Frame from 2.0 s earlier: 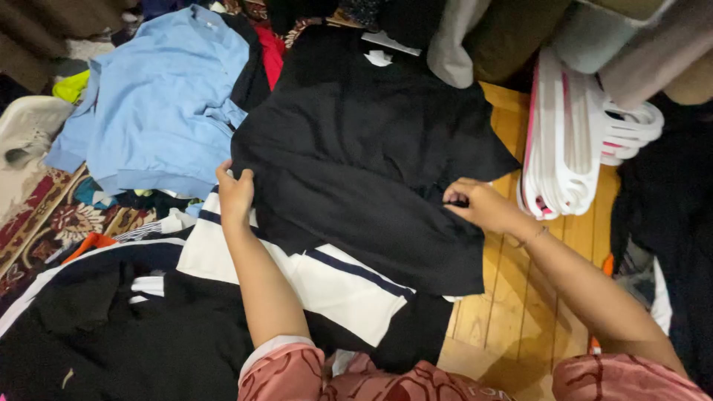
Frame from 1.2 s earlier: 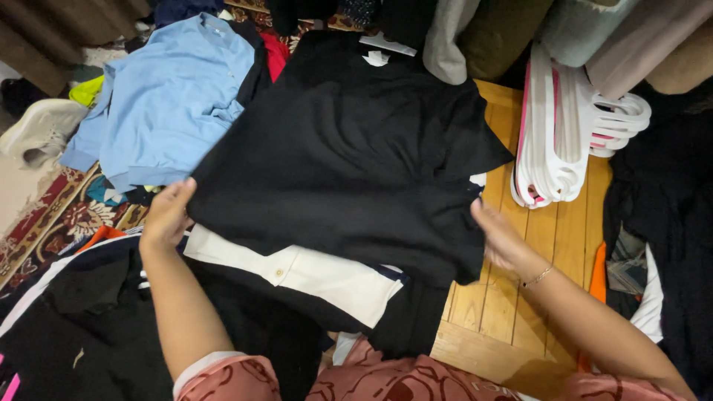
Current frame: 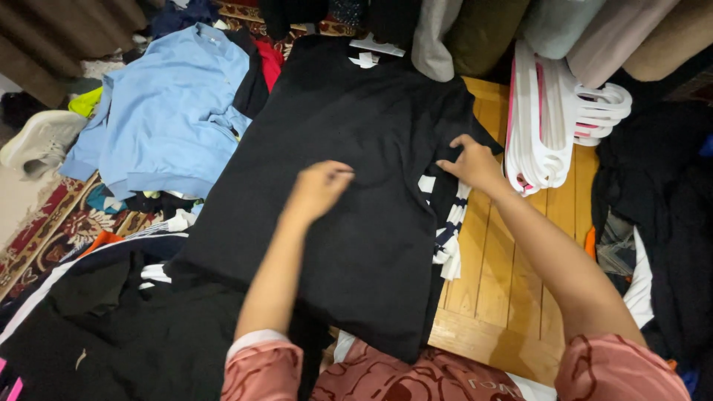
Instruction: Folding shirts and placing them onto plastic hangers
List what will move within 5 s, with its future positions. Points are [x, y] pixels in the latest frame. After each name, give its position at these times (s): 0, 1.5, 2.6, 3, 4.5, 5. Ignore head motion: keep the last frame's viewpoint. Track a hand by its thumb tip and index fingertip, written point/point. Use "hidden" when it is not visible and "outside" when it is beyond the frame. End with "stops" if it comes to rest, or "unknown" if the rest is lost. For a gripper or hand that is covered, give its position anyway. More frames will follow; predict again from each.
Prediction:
large black T-shirt with white neck label: [340, 195] [340, 173] [486, 133] stops
left hand: [346, 178]/[348, 173] [458, 222]/[455, 185] [458, 222]/[457, 186] [463, 217]/[459, 182] [247, 209]/[217, 202] [432, 159]/[425, 134]
right hand: [441, 166]/[453, 149] [440, 127]/[454, 120] [412, 106]/[429, 89] [418, 96]/[433, 84] [417, 305]/[388, 246] [510, 285]/[488, 264]

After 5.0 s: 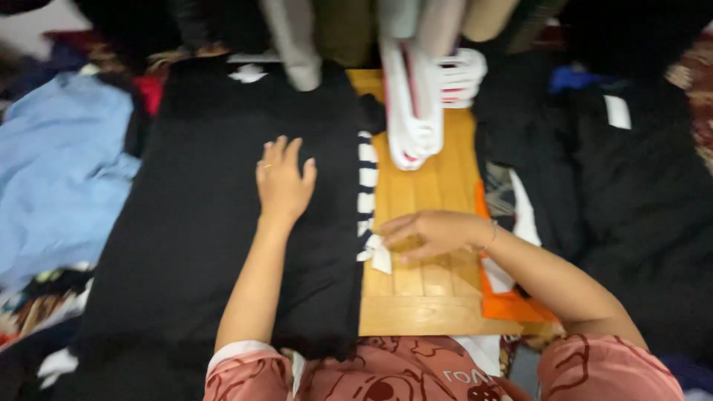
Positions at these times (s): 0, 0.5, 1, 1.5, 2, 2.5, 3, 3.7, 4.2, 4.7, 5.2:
black scoop-neck T-shirt: [641, 200] [641, 200] [641, 200] [684, 215] [680, 216] [654, 204] [588, 222] [518, 196] [468, 194] [470, 147] [446, 167]
left hand: [310, 165]/[298, 143] [538, 164]/[548, 153] [568, 177]/[581, 172] [597, 152]/[584, 165] [583, 134]/[554, 127] [541, 151]/[531, 140] [471, 228]/[453, 203] [376, 135]/[372, 96] [345, 174]/[345, 135] [321, 74]/[329, 60] [288, 180]/[294, 164]
right hand: [406, 262]/[386, 248] [599, 173]/[600, 164] [602, 175]/[606, 178] [601, 170]/[597, 173] [597, 172]/[595, 177] [650, 163]/[653, 160] [639, 183]/[687, 195] [675, 72]/[672, 84] [566, 129]/[553, 97] [641, 57]/[644, 46] [607, 164]/[600, 157]

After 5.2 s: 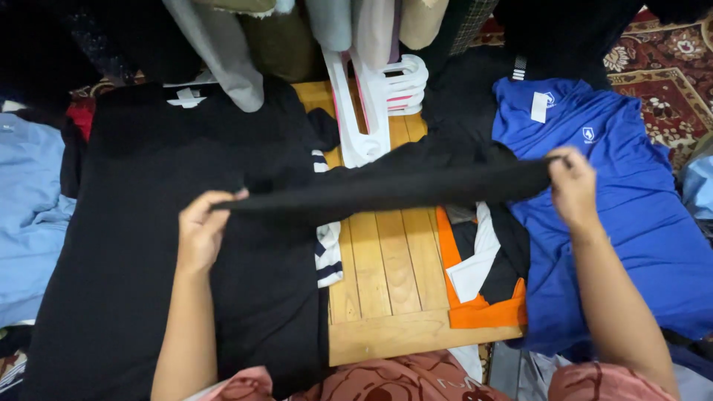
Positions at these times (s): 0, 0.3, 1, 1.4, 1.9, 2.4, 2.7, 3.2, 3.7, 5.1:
black scoop-neck T-shirt: [396, 184] [389, 232] [395, 257] [399, 252] [393, 252] [389, 257] [392, 253] [395, 250] [390, 253] [386, 256]
white plastic hanger: hidden hidden hidden hidden [361, 108] [366, 113] [381, 109] [423, 165] [440, 181] [367, 193]
left hand: [228, 215]/[232, 197] [257, 275]/[270, 273] [343, 200]/[336, 191] [313, 185]/[310, 183] [340, 194]/[340, 173] [335, 188]/[336, 190] [336, 191]/[335, 190] [317, 198]/[327, 177] [320, 199]/[324, 174] [356, 196]/[351, 163]
right hand: [554, 165]/[546, 158] [520, 241]/[513, 237] [451, 182]/[451, 166] [472, 176]/[475, 175] [400, 127]/[405, 120] [349, 132]/[382, 106] [396, 159]/[417, 113] [498, 216]/[500, 156] [523, 228]/[524, 173] [423, 226]/[413, 182]

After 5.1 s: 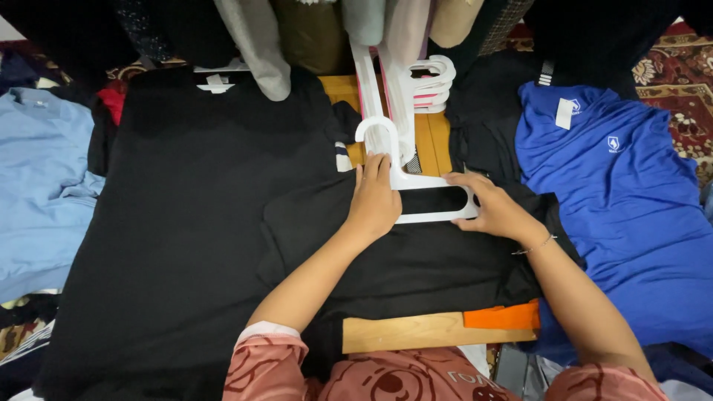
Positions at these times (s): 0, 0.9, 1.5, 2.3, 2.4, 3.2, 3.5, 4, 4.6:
black scoop-neck T-shirt: [418, 251] [415, 252] [413, 251] [415, 253] [415, 253] [413, 254] [403, 253] [337, 219] [264, 177]
white plastic hanger: [401, 187] [391, 171] [392, 172] [404, 184] [404, 184] [407, 179] [396, 177] [320, 134] [205, 102]
left hand: [390, 190]/[387, 157] [346, 196]/[331, 182] [341, 196]/[328, 182] [358, 201]/[350, 185] [359, 201]/[350, 186] [337, 194]/[325, 192] [321, 184]/[313, 169] [198, 190]/[228, 187] [218, 206]/[227, 200]
right hand: [455, 224]/[449, 179] [460, 203]/[451, 200] [478, 203]/[482, 195] [444, 214]/[448, 181] [439, 218]/[444, 179] [475, 220]/[485, 169] [458, 217]/[461, 165] [398, 174]/[397, 121] [280, 136]/[281, 98]

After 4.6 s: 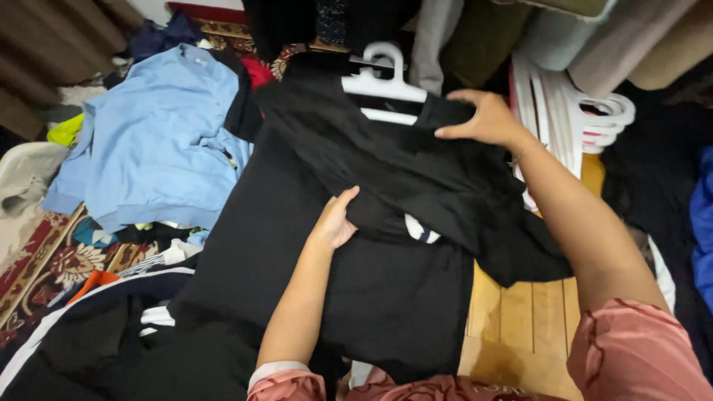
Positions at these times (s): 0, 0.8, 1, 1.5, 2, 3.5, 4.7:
black scoop-neck T-shirt: [407, 173] [365, 163] [358, 155] [343, 157] [343, 150] [354, 168] [338, 215]
white plastic hanger: [387, 89] [371, 80] [369, 74] stops
white and navy striped cardigan: [420, 229] [420, 229] [420, 229] [420, 229] [420, 229] [420, 229] [479, 223]
left hand: [356, 188]/[359, 183] [299, 188]/[277, 184] [283, 181]/[277, 182] [232, 182]/[233, 174] [296, 194]/[256, 172] [248, 217]/[231, 192] [229, 222]/[211, 215]
right hand: [441, 137]/[450, 100] [403, 112]/[422, 90] [401, 93]/[423, 66] [400, 87]/[422, 69] [407, 131]/[415, 131] [406, 283]/[412, 231] [435, 268]/[426, 256]

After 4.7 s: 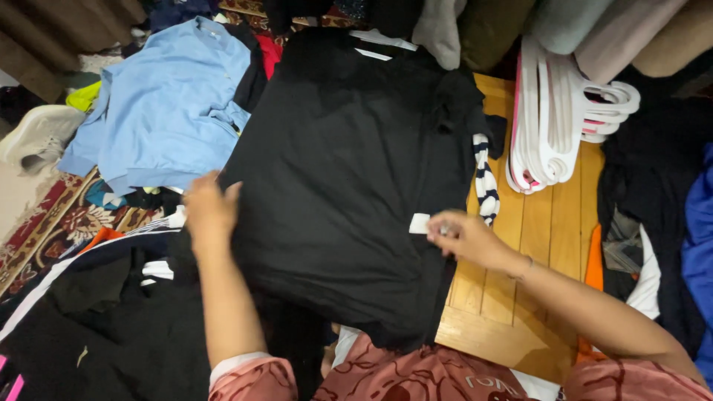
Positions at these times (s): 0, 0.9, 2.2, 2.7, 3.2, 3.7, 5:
white and navy striped cardigan: [481, 195] [494, 207] stops
left hand: [237, 186]/[219, 178] [413, 272]/[398, 267] [332, 194]/[327, 182] [194, 218]/[191, 227] [160, 215]/[149, 216] [280, 189]/[273, 176] [700, 244]/outside
right hand: [435, 239]/[427, 227] [430, 132]/[436, 112] [400, 195]/[392, 173] [393, 313]/[401, 288] [405, 324]/[406, 319] [389, 208]/[382, 182] outside

